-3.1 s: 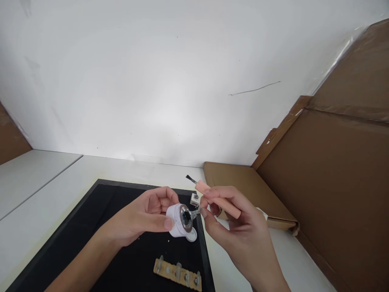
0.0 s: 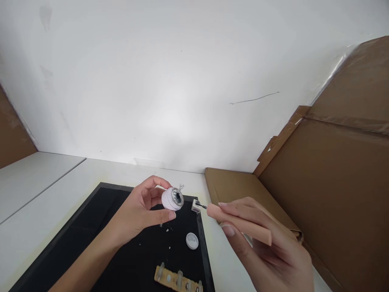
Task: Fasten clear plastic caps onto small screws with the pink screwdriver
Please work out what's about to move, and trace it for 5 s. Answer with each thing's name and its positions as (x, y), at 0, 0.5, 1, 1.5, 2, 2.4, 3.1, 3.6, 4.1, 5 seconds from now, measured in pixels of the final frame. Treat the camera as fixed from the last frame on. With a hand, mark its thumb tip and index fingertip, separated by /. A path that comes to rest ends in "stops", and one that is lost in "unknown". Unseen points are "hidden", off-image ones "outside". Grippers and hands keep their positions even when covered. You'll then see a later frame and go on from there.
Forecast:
small white gel jar: (173, 199) (173, 201) (172, 200) (172, 203) (169, 200) (168, 207) (172, 203) (175, 203) (177, 207) (178, 209)
pink-handled brush: (237, 223) (232, 223) (234, 225) (238, 227) (242, 231) (244, 233) (230, 238) (209, 237) (208, 227) (206, 218)
left hand: (177, 214)/(170, 192) (178, 214)/(172, 194) (177, 214)/(169, 192) (168, 212)/(175, 188) (163, 202)/(181, 188) (161, 207)/(175, 186) (165, 209)/(177, 194) (171, 209)/(182, 188) (173, 208)/(183, 190) (175, 212)/(184, 195)
right hand: (221, 219)/(216, 214) (218, 219)/(214, 213) (221, 220)/(217, 211) (224, 223)/(225, 208) (224, 224)/(225, 209) (225, 225)/(224, 211) (217, 233)/(211, 223) (206, 231)/(190, 216) (201, 230)/(189, 219) (198, 214)/(191, 223)

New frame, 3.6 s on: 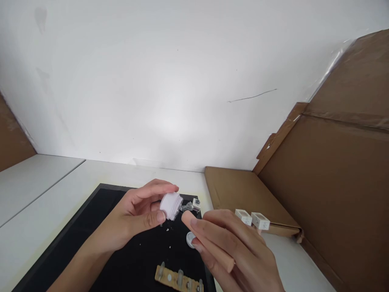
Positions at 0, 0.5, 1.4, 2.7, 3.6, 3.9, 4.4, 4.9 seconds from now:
small white gel jar: (171, 205) (173, 209) (175, 212) (173, 208) (172, 208) (172, 209) (177, 217) (177, 219)
pink-handled brush: (207, 240) (206, 230) (203, 220) (208, 218) (198, 219) (196, 222) (200, 224) (201, 221)
left hand: (167, 212)/(178, 189) (170, 210)/(180, 192) (171, 214)/(181, 197) (171, 214)/(178, 193) (169, 211)/(176, 193) (169, 214)/(177, 195) (172, 224)/(181, 201) (171, 227)/(181, 204)
right hand: (203, 233)/(186, 219) (198, 232)/(186, 221) (195, 216)/(188, 226) (199, 216)/(195, 216) (191, 219)/(184, 224) (186, 221)/(181, 221) (191, 223)/(187, 238) (194, 215)/(188, 232)

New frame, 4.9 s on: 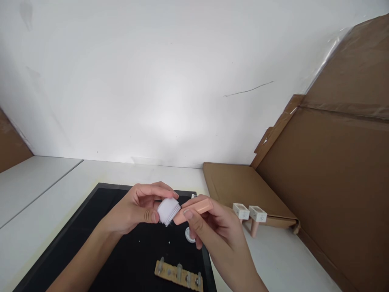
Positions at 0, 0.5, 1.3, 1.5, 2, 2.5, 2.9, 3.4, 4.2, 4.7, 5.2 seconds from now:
small white gel jar: (168, 211) (164, 212) (158, 188) (157, 188) (155, 199) (151, 203) stops
pink-handled brush: (192, 212) (192, 210) (206, 205) (206, 211) (212, 210) (214, 209) (217, 212) (220, 221) (219, 216) (194, 221) (191, 231)
clear nail tip on metal stand: (158, 220) (158, 220) (158, 220) (158, 220) (158, 220) (158, 220) (158, 220) (158, 223) (162, 204) (155, 224) (156, 229)
left hand: (162, 219)/(172, 196) (157, 220)/(168, 197) (159, 194)/(155, 182) (159, 194)/(156, 183) (157, 197)/(160, 193) (152, 200)/(155, 194) (148, 217)/(149, 214) (154, 230)/(158, 226) (166, 209)/(167, 212) (161, 231)/(162, 236) (162, 239)/(166, 239)
right hand: (185, 206)/(179, 224) (188, 198)/(180, 219) (202, 193)/(194, 210) (200, 200)/(195, 219) (202, 198)/(197, 218) (202, 199)/(199, 219) (205, 205)/(201, 224) (208, 210)/(203, 232) (210, 206)/(202, 225) (185, 215)/(183, 210) (182, 230)/(179, 217)

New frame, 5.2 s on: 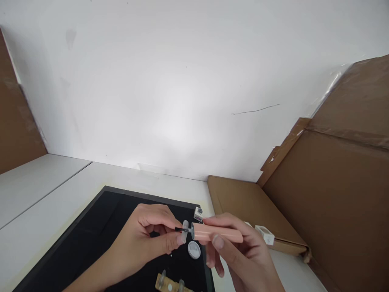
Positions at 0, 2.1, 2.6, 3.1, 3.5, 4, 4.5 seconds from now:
pink-handled brush: (215, 234) (238, 245) (230, 251) (220, 255) (223, 255) (227, 255) (221, 253)
clear nail tip on metal stand: (184, 230) (183, 222) (182, 222) (184, 224) (179, 218) stops
left hand: (188, 240)/(194, 238) (178, 218)/(182, 220) (179, 221)/(181, 218) (184, 223)/(187, 220) (180, 218)/(181, 218) (180, 220)/(182, 220) (180, 218)/(182, 221)
right hand: (211, 231)/(202, 222) (219, 242)/(216, 232) (213, 239)/(214, 240) (208, 248)/(200, 248) (208, 247)/(202, 249) (211, 243)/(206, 244) (209, 248)/(199, 241)

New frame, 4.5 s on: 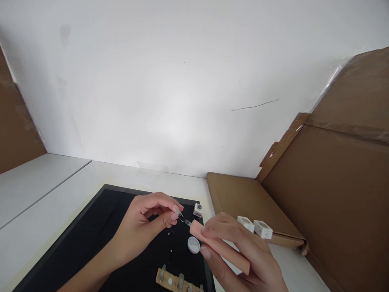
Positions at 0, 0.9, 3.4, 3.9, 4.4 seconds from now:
pink-handled brush: (218, 246) (227, 250) hidden hidden (245, 249)
clear nail tip on metal stand: (177, 213) (177, 212) (172, 225) (173, 226) (173, 223)
left hand: (178, 213)/(179, 216) (176, 211)/(182, 216) (176, 224)/(174, 238) (174, 226)/(171, 241) (177, 219)/(177, 228)
right hand: (206, 242)/(196, 235) (214, 242)/(205, 249) unknown

